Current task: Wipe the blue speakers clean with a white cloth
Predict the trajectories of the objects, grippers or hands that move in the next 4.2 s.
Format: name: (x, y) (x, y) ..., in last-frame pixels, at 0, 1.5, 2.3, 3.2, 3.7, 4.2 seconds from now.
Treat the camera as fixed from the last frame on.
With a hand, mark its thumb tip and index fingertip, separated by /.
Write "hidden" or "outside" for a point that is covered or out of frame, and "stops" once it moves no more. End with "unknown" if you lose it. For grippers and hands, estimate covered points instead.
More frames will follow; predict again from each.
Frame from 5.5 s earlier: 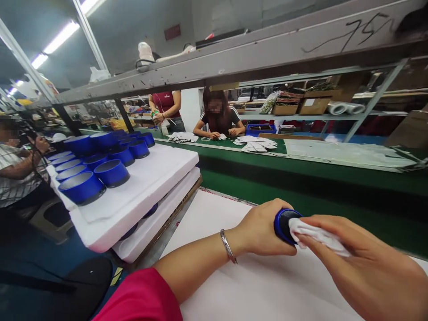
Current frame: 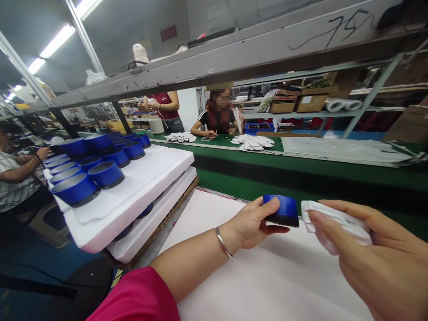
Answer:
round blue speaker: (281, 211) (272, 209) (271, 211) (271, 200) (275, 209) (282, 211)
white cloth: (332, 224) (313, 221) (301, 226) (296, 239) (333, 228) (313, 231)
left hand: (284, 197)/(282, 201) (284, 196)/(268, 201) (286, 195)/(273, 207) (255, 176)/(273, 192) (271, 188)/(283, 203) (276, 192)/(284, 196)
right hand: (307, 210)/(314, 205) (298, 212)/(302, 207) (291, 221)/(288, 210) (282, 229)/(283, 236) (315, 213)/(322, 205) (297, 222)/(297, 224)

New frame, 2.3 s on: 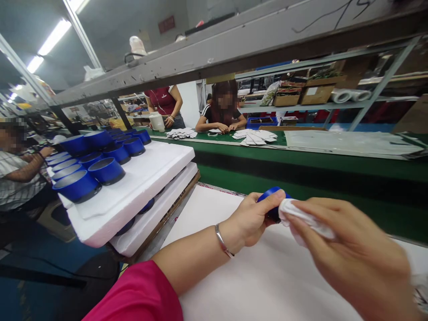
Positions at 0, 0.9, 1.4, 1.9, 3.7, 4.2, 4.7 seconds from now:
round blue speaker: (273, 205) (273, 195) (277, 203) (284, 205) (278, 196) (275, 195) (278, 204)
white cloth: (304, 220) (298, 233) (337, 222) (317, 225) (280, 235) (285, 250) (323, 230)
left hand: (288, 189)/(275, 201) (256, 171)/(275, 186) (273, 182)/(286, 197) (278, 186)/(287, 191) (274, 177)/(277, 182) (261, 171)/(289, 189) (276, 181)/(288, 197)
right hand: (293, 215)/(290, 204) (284, 223)/(285, 230) (319, 207)/(326, 198) (300, 216)/(300, 218) (277, 225)/(273, 229) (270, 235)/(267, 239) (311, 213)/(313, 207)

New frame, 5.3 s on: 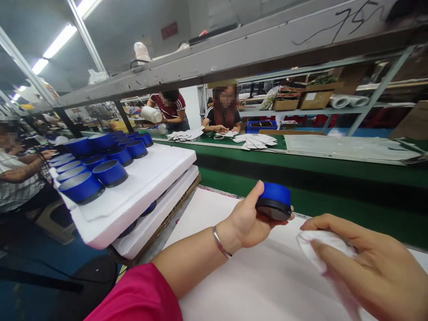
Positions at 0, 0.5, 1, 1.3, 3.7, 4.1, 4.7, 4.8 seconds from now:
round blue speaker: (274, 202) (282, 213) (285, 215) (289, 219) (291, 213) (290, 215) (286, 208) (288, 210)
white cloth: (326, 254) (314, 249) (338, 226) (326, 221) hidden (337, 248) (345, 265) (345, 263)
left hand: (261, 177)/(284, 198) (274, 183)/(290, 207) (267, 189)/(290, 206) (285, 189)/(298, 212) (292, 215)/(291, 191) (292, 212)/(291, 192) (284, 202)/(287, 188) (284, 204)/(288, 190)
right hand: (310, 231)/(304, 237) (304, 220)/(293, 215) (315, 212)/(321, 205) (314, 205)/(312, 208) unknown

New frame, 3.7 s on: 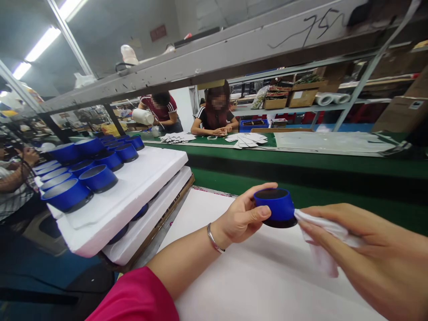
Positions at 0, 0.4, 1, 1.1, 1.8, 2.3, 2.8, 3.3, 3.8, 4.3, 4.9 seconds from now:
round blue speaker: (276, 208) (275, 209) (271, 203) (273, 205) (273, 207) (270, 205) (270, 206) (270, 209) (259, 197) (267, 200) (270, 211)
white cloth: hidden (317, 237) (325, 253) (325, 251) (324, 238) (317, 236) (312, 235) (316, 238) (276, 255) (309, 237) (305, 235)
left hand: (275, 209)/(276, 187) (275, 206)/(276, 188) (267, 197)/(273, 184) (267, 199)/(274, 186) (260, 194)/(280, 189) (259, 188)/(279, 191) (260, 189)/(283, 193) (262, 195)/(280, 193) (253, 180)/(270, 184) (252, 180)/(283, 202) (258, 188)/(276, 205)

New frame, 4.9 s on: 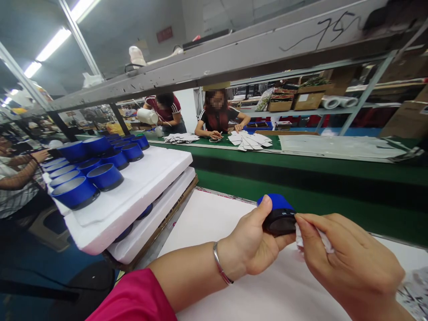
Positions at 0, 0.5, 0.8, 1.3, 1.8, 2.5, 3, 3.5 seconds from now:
round blue speaker: (278, 215) (280, 214) (275, 214) (277, 214) (275, 216) (266, 201) (276, 207) (279, 207)
white cloth: (314, 241) (327, 249) (316, 249) (319, 242) (305, 228) (302, 223) (328, 222) (328, 223)
left hand: (265, 191)/(284, 209) (263, 193)/(289, 209) (272, 186)/(283, 210) (270, 188)/(279, 208) (273, 186)/(283, 209) (255, 181)/(272, 196) (256, 184)/(282, 201) (256, 184)/(285, 201)
right hand: (302, 218)/(298, 219) (307, 225)/(304, 221) (313, 234)/(296, 230) (312, 217)/(309, 221) (291, 218)/(292, 214) (292, 208)/(286, 214) (318, 203)/(317, 203) (318, 201)/(319, 204)

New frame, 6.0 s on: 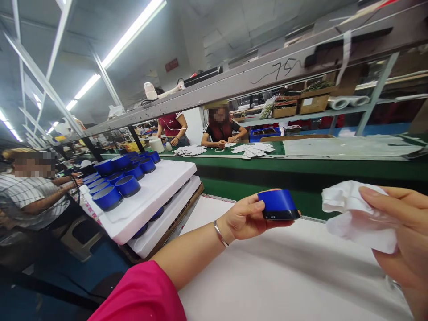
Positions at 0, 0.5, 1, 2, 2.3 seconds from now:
round blue speaker: (278, 205) (275, 215) (274, 205) (280, 211) (285, 214)
white cloth: hidden hidden (321, 218) (328, 215) (322, 209)
left hand: (269, 203)/(284, 194) (260, 203)/(287, 201) (278, 191)/(264, 194) (290, 192)/(267, 199) (332, 251)/(274, 198)

